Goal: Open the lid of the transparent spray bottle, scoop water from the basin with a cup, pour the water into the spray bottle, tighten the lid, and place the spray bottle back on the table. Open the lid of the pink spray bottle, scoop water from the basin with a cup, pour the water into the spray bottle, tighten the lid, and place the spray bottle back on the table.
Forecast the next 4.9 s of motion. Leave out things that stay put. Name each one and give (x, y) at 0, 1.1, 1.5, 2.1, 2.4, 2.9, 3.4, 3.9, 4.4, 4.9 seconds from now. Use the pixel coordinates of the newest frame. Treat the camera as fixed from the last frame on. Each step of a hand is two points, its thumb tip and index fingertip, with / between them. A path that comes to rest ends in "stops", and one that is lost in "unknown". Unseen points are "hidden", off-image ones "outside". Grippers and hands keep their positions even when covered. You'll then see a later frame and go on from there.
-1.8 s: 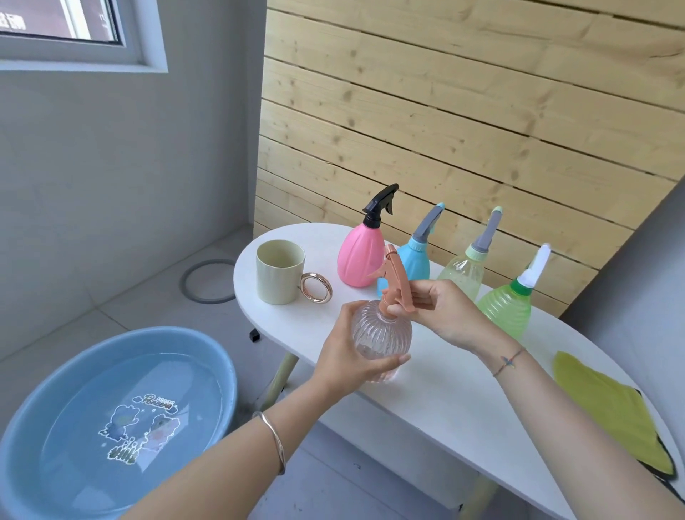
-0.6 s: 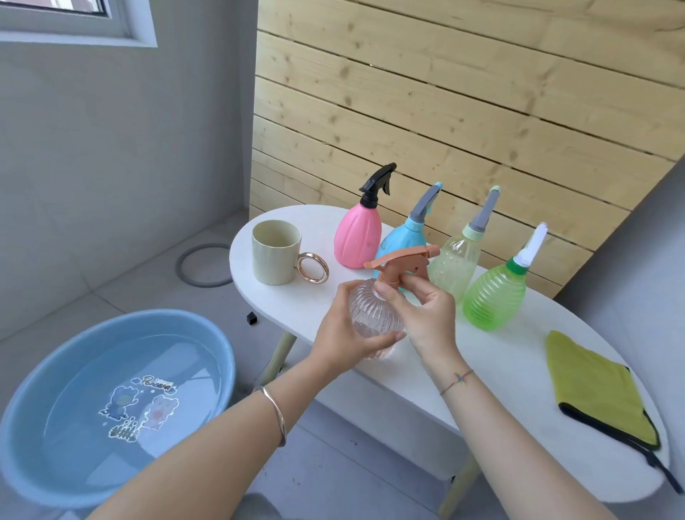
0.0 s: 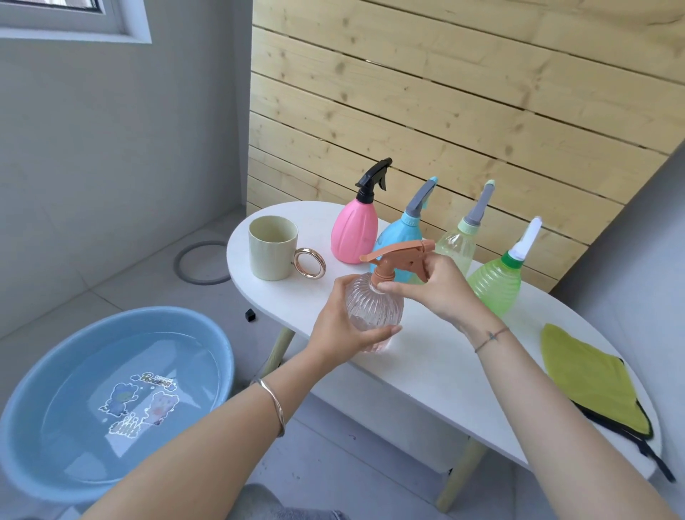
transparent ribbed spray bottle: (375, 308) (373, 310) (375, 312) (375, 306) (376, 315) (370, 276) (294, 182) (301, 210) (308, 215) (313, 217)
orange spray head: (398, 257) (396, 263) (404, 265) (404, 256) (407, 264) (401, 201) (315, 117) (312, 159) (316, 168) (324, 169)
left hand: (398, 328)/(362, 279) (394, 335)/(365, 280) (379, 343)/(373, 284) (393, 336)/(368, 277) (365, 344)/(363, 290) (355, 264)/(353, 251) (255, 126)/(286, 159) (269, 161)/(291, 196) (279, 166)/(301, 205) (289, 172)/(305, 208)
right hand: (377, 289)/(380, 265) (368, 286)/(371, 261) (379, 290)/(378, 265) (386, 282)/(413, 258) (376, 298)/(394, 279) (369, 234)/(378, 225) (293, 143)/(298, 131) (298, 181)/(300, 170) (310, 198)/(320, 172) (350, 207)/(378, 187)

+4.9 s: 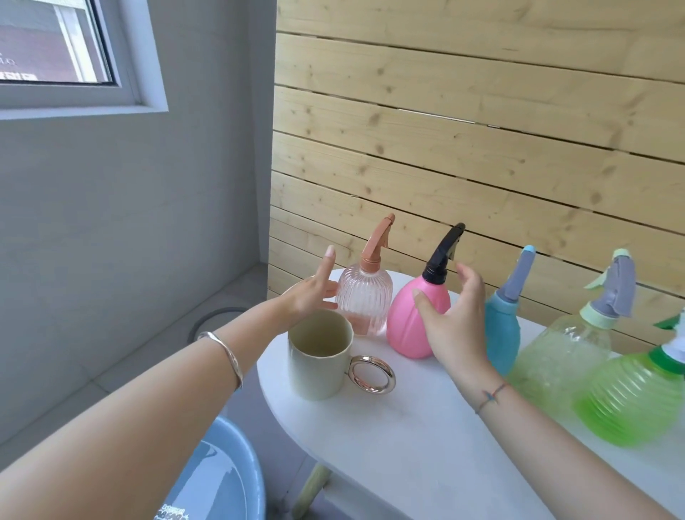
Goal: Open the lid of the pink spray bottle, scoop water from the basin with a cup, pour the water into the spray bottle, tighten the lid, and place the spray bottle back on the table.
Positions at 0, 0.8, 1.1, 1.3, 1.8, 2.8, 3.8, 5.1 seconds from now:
pink spray bottle: (415, 318) (480, 313) (583, 396) (639, 411) (668, 421) (567, 459) (348, 487) outside
black spray head with tube: (443, 253) (569, 194) outside outside outside outside (474, 441) hidden
pale green mug with ring handle: (319, 354) (319, 354) (319, 354) (319, 354) (319, 354) (319, 354) (319, 354) (132, 492)
left hand: (335, 251)/(353, 289) (525, 366)/(458, 263) (659, 474)/(533, 340) outside/(583, 365) outside/(611, 345) (640, 461)/(562, 421) outside/(359, 442) outside
right hand: (419, 291)/(452, 262) (509, 216)/(526, 219) (658, 269)/(618, 261) outside/(682, 273) outside outside (463, 430)/(473, 426) (138, 469)/(158, 473)

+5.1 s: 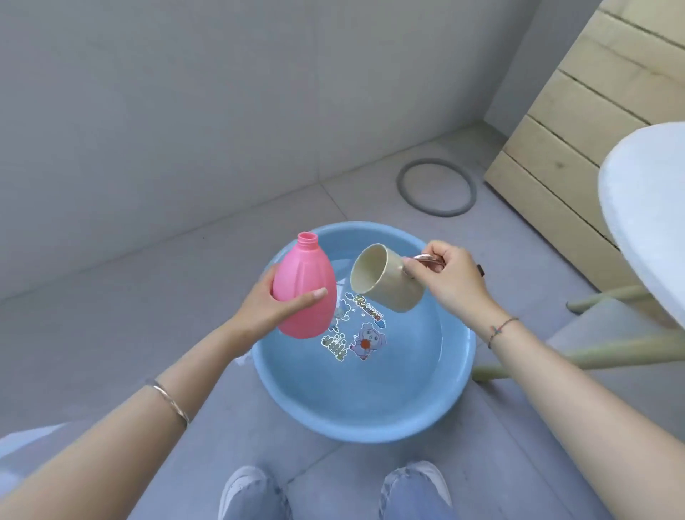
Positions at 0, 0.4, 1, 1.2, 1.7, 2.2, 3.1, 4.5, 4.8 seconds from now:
pink spray bottle: (305, 287) (309, 299) (307, 305) (312, 309) (322, 317) stops
pale green mug with ring handle: (386, 278) (383, 306) (373, 317) (373, 305) (363, 291) (360, 285) (357, 276) (324, 269) (329, 268)
left hand: (325, 294)/(308, 263) (331, 312)/(307, 276) (327, 322)/(303, 284) (332, 328)/(309, 287) (339, 344)/(321, 298) stops
right hand: (402, 262)/(421, 273) (388, 296)/(405, 299) (403, 300)/(422, 316) (413, 290)/(438, 311) (406, 276)/(439, 293) (402, 268)/(433, 284) (397, 262)/(427, 276) (357, 267)/(381, 283) (362, 266)/(387, 283)

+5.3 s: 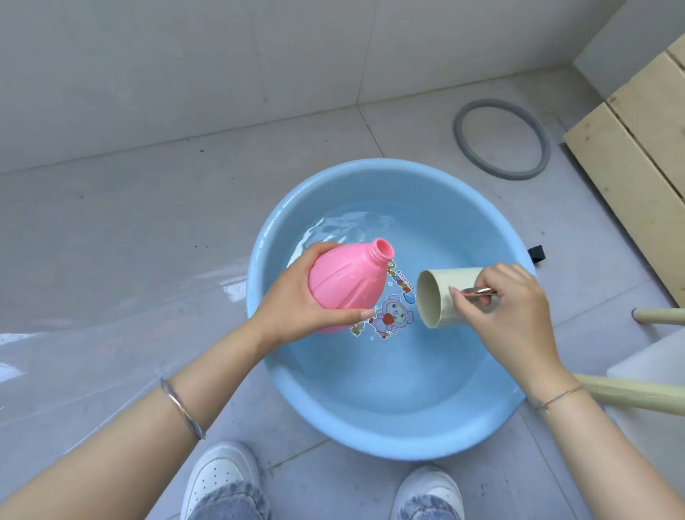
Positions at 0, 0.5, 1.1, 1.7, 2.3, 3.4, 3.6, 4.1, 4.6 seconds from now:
pale green mug with ring handle: (447, 297) (433, 315) (452, 265) (462, 251) (465, 240) (444, 222) (449, 226) (451, 298) (435, 307)
right hand: (453, 292)/(480, 303) (444, 301)/(479, 319) (516, 250)/(557, 288) (514, 229)/(564, 271) (505, 221)/(562, 266) (450, 230)/(485, 269) (471, 224)/(503, 264) (460, 286)/(481, 301) (453, 292)/(483, 311)

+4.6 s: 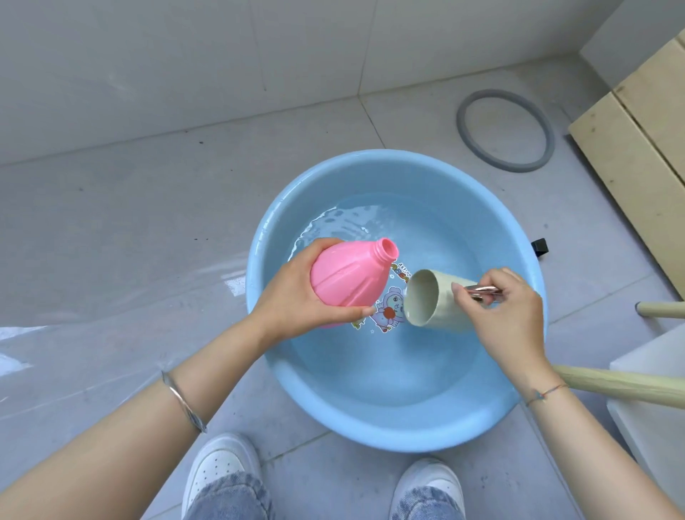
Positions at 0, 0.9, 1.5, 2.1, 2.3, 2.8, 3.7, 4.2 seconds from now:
pale green mug with ring handle: (437, 299) (458, 234) (465, 223) (455, 214) (446, 212) (464, 220) (431, 308) (456, 255)
right hand: (454, 284)/(485, 303) (514, 214)/(574, 257) (501, 208)/(545, 250) (468, 212)/(506, 248) (451, 217)/(491, 253) (490, 213)/(525, 249) (447, 292)/(477, 308) (517, 233)/(545, 272)

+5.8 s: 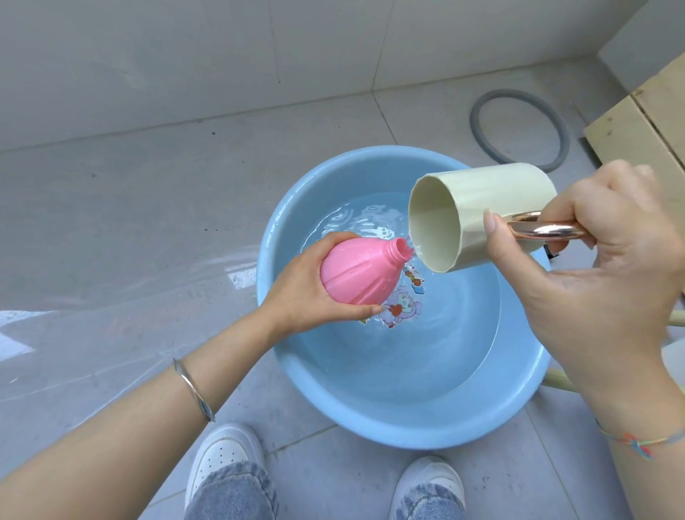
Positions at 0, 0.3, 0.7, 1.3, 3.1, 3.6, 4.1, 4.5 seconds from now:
pale green mug with ring handle: (478, 217) (470, 214) (458, 210) (460, 301) hidden hidden (472, 219) (452, 305)
right hand: (447, 218)/(493, 237) (475, 218)/(525, 261) (463, 219)/(494, 256) (475, 285)/(505, 305) unknown

